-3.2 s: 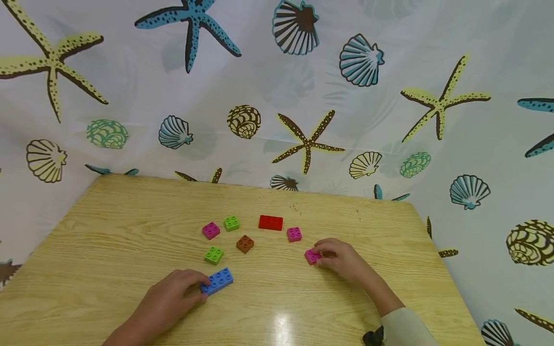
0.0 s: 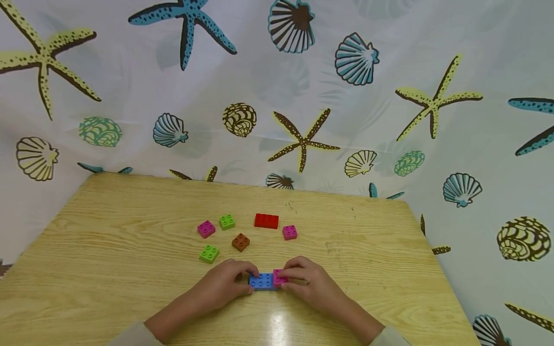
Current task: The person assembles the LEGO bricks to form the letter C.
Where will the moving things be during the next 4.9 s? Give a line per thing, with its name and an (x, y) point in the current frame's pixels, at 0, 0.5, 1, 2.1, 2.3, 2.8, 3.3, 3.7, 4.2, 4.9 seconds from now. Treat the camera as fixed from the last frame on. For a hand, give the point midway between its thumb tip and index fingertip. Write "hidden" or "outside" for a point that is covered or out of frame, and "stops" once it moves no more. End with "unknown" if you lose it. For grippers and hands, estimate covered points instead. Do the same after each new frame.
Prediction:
lime green square LEGO brick: (209, 254) (209, 254) (209, 254) (209, 254) (209, 254) (209, 254) (209, 253) (209, 253) (208, 253) (224, 257)
left hand: (245, 272) (246, 271) (246, 270) (246, 271) (245, 270) (214, 248) (205, 242) (206, 243) (202, 244) (217, 248)

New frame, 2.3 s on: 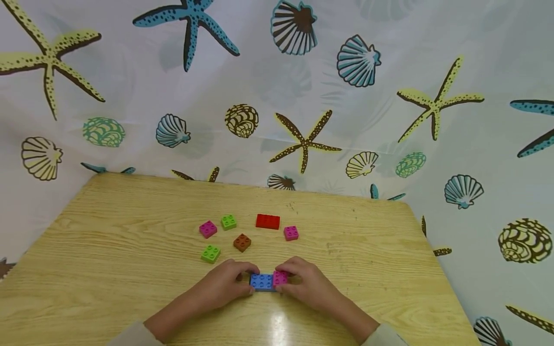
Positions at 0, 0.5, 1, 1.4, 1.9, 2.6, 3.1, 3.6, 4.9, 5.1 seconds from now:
lime green square LEGO brick: (210, 254) (210, 254) (210, 253) (210, 253) (210, 253) (225, 257) (239, 269) (248, 277) stops
left hand: (247, 270) (216, 248) (206, 242) (208, 243) (204, 244) (219, 248) (230, 260) (238, 269) stops

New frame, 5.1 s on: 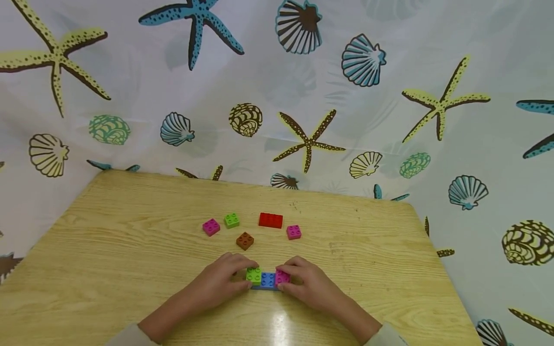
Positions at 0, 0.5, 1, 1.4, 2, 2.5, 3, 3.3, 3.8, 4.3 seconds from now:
brown square LEGO brick: (245, 240) (245, 240) (245, 240) (245, 240) (245, 240) (246, 241) (247, 241) (246, 244) (246, 250) (251, 262)
left hand: (244, 265) (245, 265) (245, 266) (246, 265) (236, 241) (237, 231) (238, 233) (238, 234) (238, 241) (244, 253)

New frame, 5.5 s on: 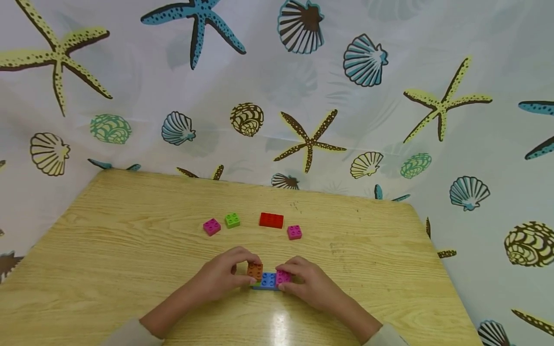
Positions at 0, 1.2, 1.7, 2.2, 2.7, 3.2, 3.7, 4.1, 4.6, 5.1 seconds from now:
pink square LEGO brick: (211, 227) (211, 227) (212, 226) (211, 226) (213, 229) (230, 238) (248, 256) (253, 264) (255, 268) (255, 269)
left hand: (247, 263) (217, 221) (209, 218) (206, 218) (210, 219) (223, 230) (240, 245) (246, 253) stops

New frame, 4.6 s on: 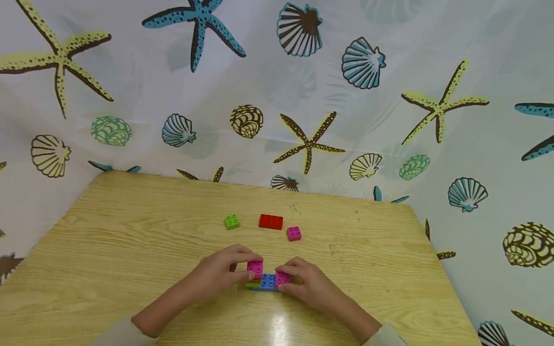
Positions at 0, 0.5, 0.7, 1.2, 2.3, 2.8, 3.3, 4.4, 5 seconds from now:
lime green square LEGO brick: (232, 222) (232, 222) (232, 222) (232, 222) (232, 222) (232, 221) (231, 222) (248, 245) (255, 263)
left hand: (248, 256) (247, 258) (247, 258) (248, 258) (223, 215) (224, 214) (224, 215) (239, 237) (248, 253)

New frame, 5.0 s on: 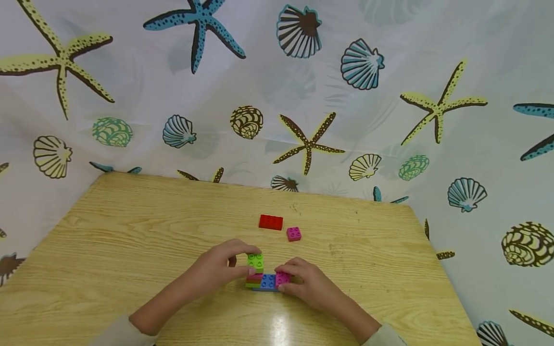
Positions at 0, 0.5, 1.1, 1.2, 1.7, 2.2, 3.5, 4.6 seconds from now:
right hand: (262, 268) (262, 268) (262, 268) (262, 267) (252, 254) (247, 256) (246, 257) (265, 235)

